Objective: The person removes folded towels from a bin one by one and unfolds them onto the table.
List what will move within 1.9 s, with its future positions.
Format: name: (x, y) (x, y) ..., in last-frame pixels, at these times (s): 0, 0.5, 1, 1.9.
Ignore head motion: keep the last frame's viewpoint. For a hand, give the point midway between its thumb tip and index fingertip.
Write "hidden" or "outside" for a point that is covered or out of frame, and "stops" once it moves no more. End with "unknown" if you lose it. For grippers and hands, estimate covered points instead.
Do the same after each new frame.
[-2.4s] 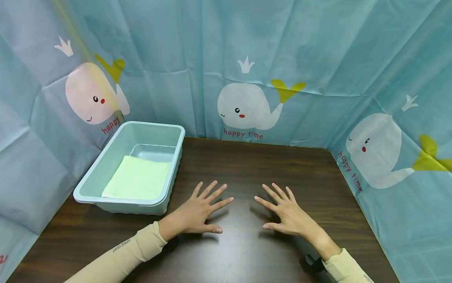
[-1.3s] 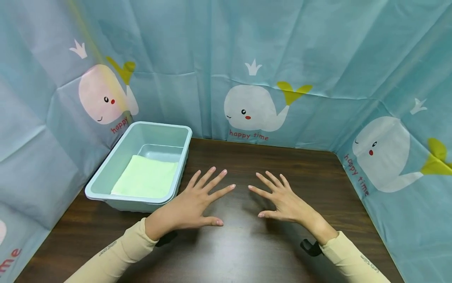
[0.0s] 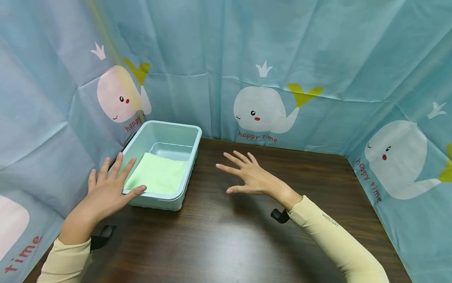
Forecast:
left hand: (133, 172) (111, 174) (111, 176) unknown

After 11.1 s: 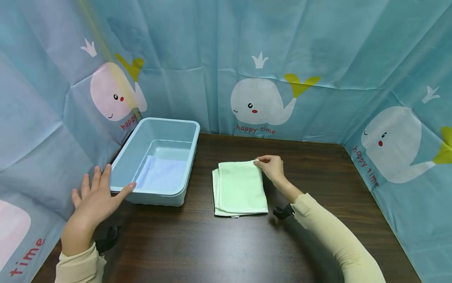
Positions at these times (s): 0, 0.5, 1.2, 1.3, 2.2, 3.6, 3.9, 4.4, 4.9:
right hand: (250, 161) (253, 168) (247, 166) (244, 168) (216, 200) (215, 204) (214, 202) (219, 197) (231, 188)

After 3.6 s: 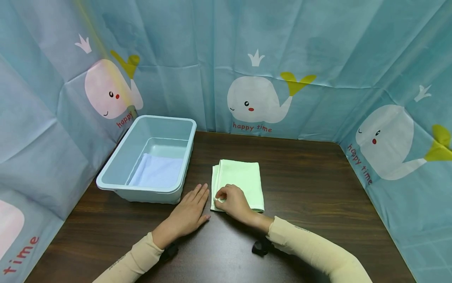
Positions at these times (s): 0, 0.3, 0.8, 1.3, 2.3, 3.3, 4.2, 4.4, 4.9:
light green towel: (239, 183) (239, 183) (238, 182) (235, 186) (242, 187) (248, 186) stops
right hand: (211, 202) (210, 200) (216, 195) (227, 186) (262, 179) (288, 184) (298, 197) (299, 202) (297, 208)

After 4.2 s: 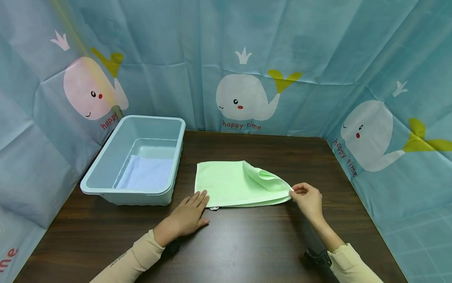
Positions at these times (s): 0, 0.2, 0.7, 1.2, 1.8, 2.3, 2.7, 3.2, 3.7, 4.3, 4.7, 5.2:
right hand: (289, 193) (289, 197) (288, 203) (288, 205) (273, 187) (209, 191) (190, 204) (190, 203) (193, 195) (196, 183) (200, 170) (202, 160)

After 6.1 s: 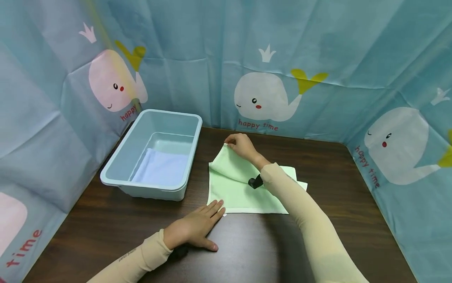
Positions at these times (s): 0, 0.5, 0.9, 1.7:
left hand: (217, 231) (216, 234) (216, 232) (224, 222)
right hand: (221, 143) (219, 141) (219, 146) (249, 148)

